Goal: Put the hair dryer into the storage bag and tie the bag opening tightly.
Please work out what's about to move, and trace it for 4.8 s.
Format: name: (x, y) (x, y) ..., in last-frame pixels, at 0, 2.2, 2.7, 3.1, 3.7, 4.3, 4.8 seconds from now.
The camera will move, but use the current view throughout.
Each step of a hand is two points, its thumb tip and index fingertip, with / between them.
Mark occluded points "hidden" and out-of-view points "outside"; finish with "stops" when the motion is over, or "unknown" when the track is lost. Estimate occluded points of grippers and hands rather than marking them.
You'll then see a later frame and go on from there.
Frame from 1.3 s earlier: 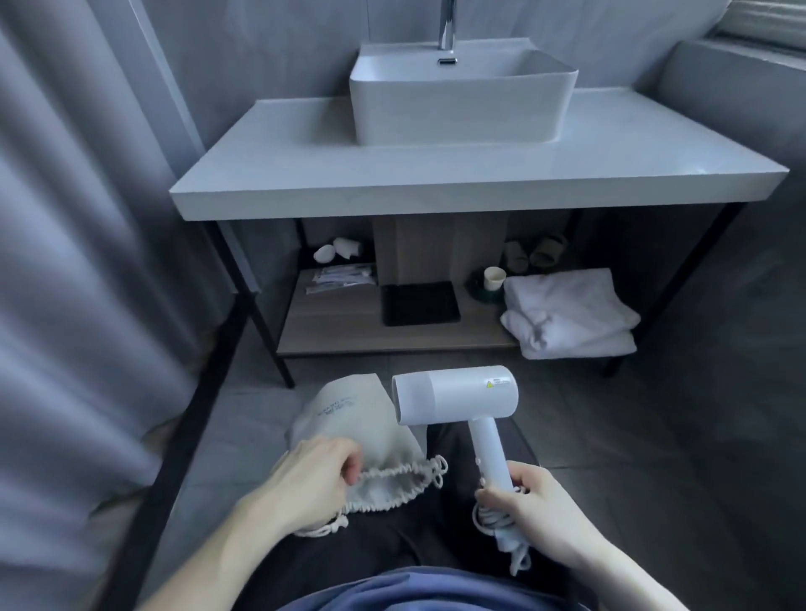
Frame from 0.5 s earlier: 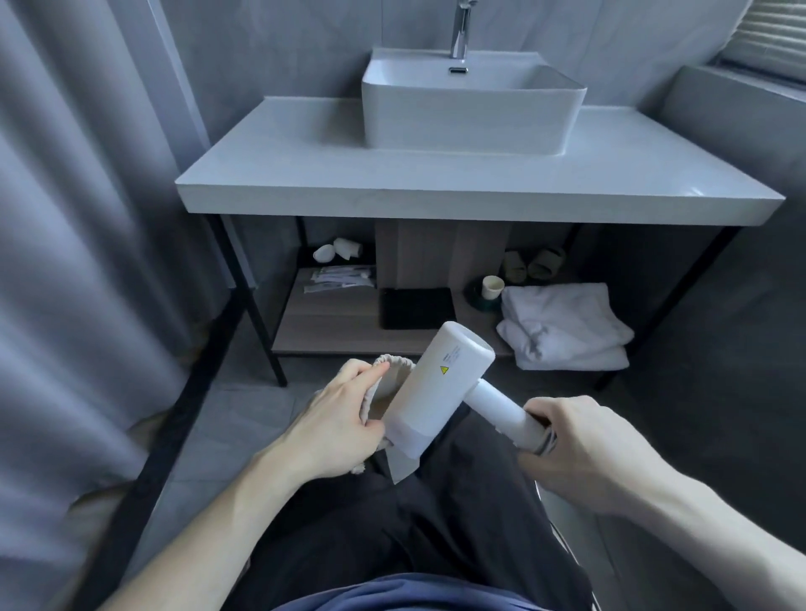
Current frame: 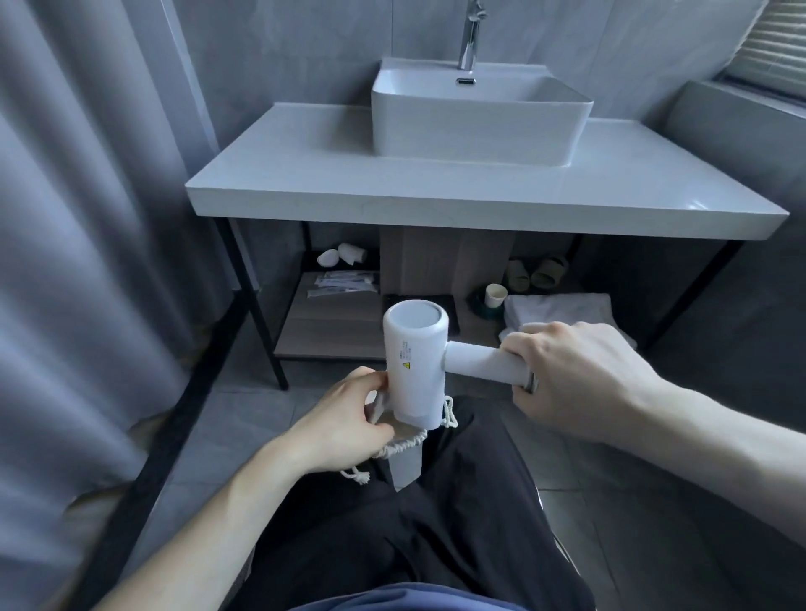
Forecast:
white hair dryer: (428, 362) (416, 392) (378, 379) (384, 380) hidden hidden hidden
beige drawstring storage bag: (397, 437) (385, 433) (376, 415) (384, 412) (389, 409) (394, 409) (391, 399)
left hand: (379, 428)/(388, 408) (365, 363)/(387, 318) (339, 371)/(376, 312) (347, 371)/(383, 312) (360, 365)/(388, 309) (361, 364)/(405, 312) (348, 347)/(391, 296)
right hand: (518, 372)/(514, 361) (378, 398)/(402, 383) (441, 370)/(422, 338) (438, 394)/(454, 376) (387, 363)/(418, 375) (440, 358)/(441, 368) (462, 363)/(473, 378)

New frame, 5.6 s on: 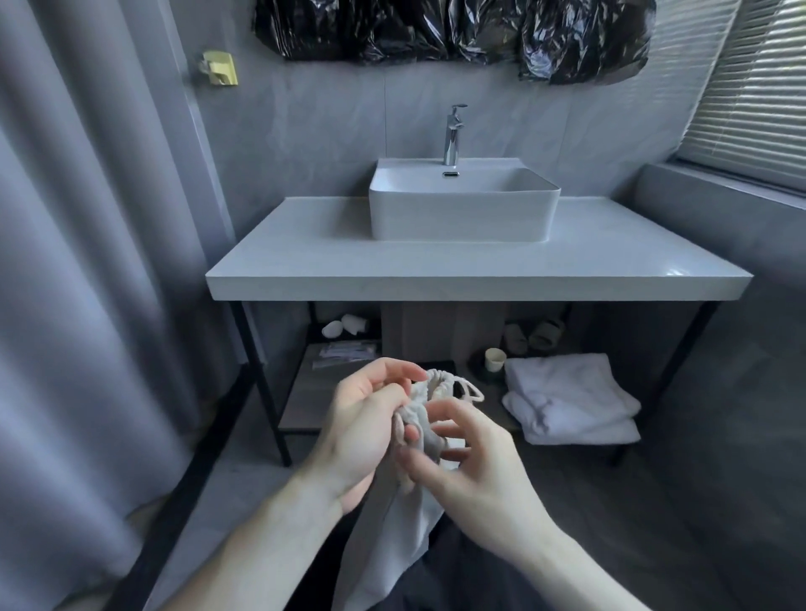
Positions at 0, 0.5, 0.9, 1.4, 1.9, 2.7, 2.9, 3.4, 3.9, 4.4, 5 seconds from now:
beige drawstring storage bag: (393, 510) (444, 485) (439, 500) (400, 486) (403, 488) (409, 477) (414, 473) (417, 475) (418, 474) (410, 474) (411, 470)
left hand: (399, 403)/(427, 387) (359, 437)/(396, 391) (383, 424)/(364, 436) (383, 402)/(350, 418) (388, 426)/(367, 426) (342, 374)/(332, 399) (334, 369)/(331, 394) (322, 366)/(315, 398) (325, 362)/(330, 394) (381, 394)/(395, 401) (344, 372)/(336, 393)
right hand: (399, 448)/(408, 427) (477, 425)/(492, 429) (497, 441)/(504, 429) (479, 420)/(491, 430) (490, 393)/(480, 424) (537, 385)/(513, 408) (551, 383)/(523, 399) (562, 401)/(542, 410) (480, 412)/(475, 418) (478, 396)/(471, 412) (519, 378)/(516, 417)

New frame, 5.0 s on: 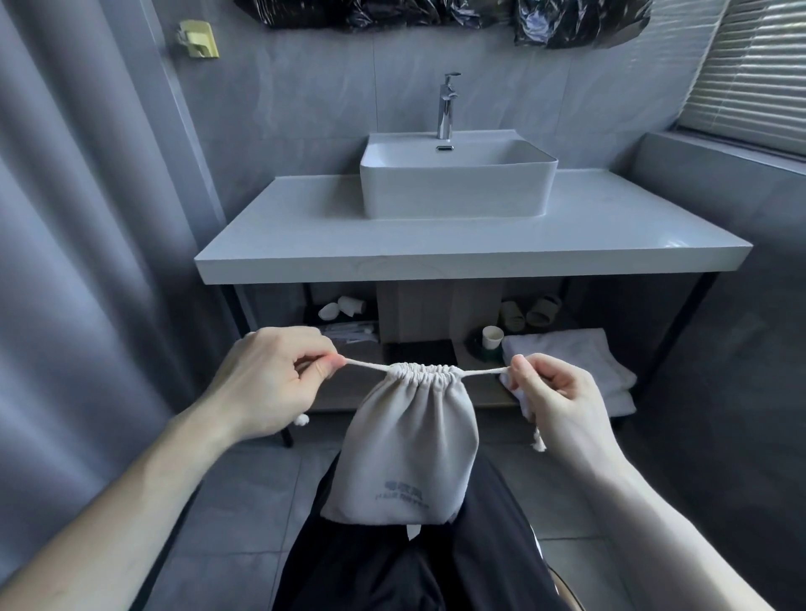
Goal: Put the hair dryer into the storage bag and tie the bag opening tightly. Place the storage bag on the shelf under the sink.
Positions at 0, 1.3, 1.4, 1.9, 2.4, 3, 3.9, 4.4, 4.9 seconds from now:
beige drawstring storage bag: (405, 448) (415, 473) (416, 471) (414, 469) (411, 462) (409, 413) (425, 380) (420, 366) (416, 373)
left hand: (336, 353)/(328, 374) (352, 350)/(326, 391) (354, 345)/(328, 388) (405, 397)/(377, 416) (405, 365)/(390, 386) (322, 425)/(329, 433) (395, 361)/(379, 391) (394, 349)/(401, 365) (394, 362)/(394, 371)
right hand: (514, 354)/(511, 393) (486, 376)/(480, 362) (452, 392)/(447, 359) (466, 376)/(501, 415) (445, 408)/(443, 375) (427, 339)/(426, 350) (475, 350)/(475, 354) (458, 353)/(459, 351) (451, 364)/(454, 370)

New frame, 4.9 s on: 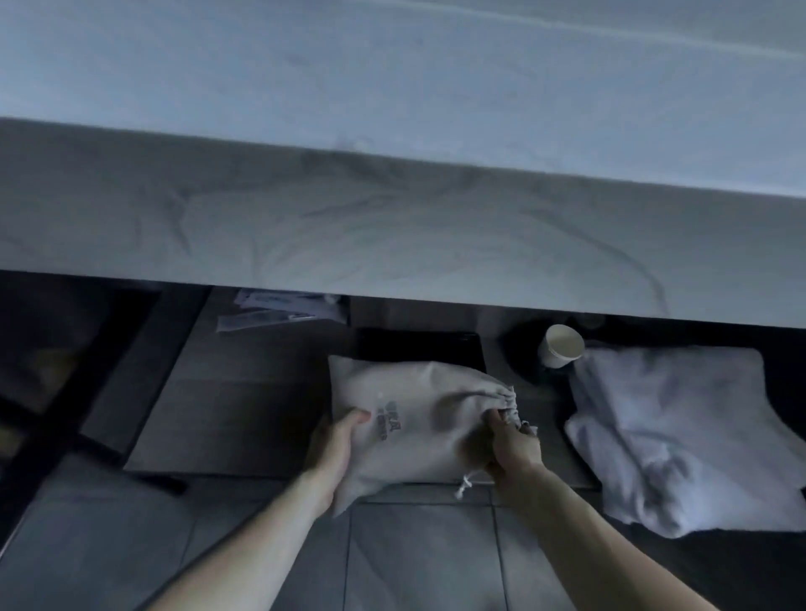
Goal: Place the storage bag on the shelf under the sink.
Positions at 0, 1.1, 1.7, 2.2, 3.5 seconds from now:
beige drawstring storage bag: (416, 425) (428, 380) (428, 376) stops
left hand: (371, 412)/(371, 415) (403, 386)/(357, 357) (374, 409)/(359, 366) (412, 441)/(411, 379) (398, 448)/(399, 377)
right hand: (486, 410)/(489, 418) (469, 396)/(475, 405) (480, 409)/(487, 401) (457, 415)/(469, 378) (474, 424)/(502, 372)

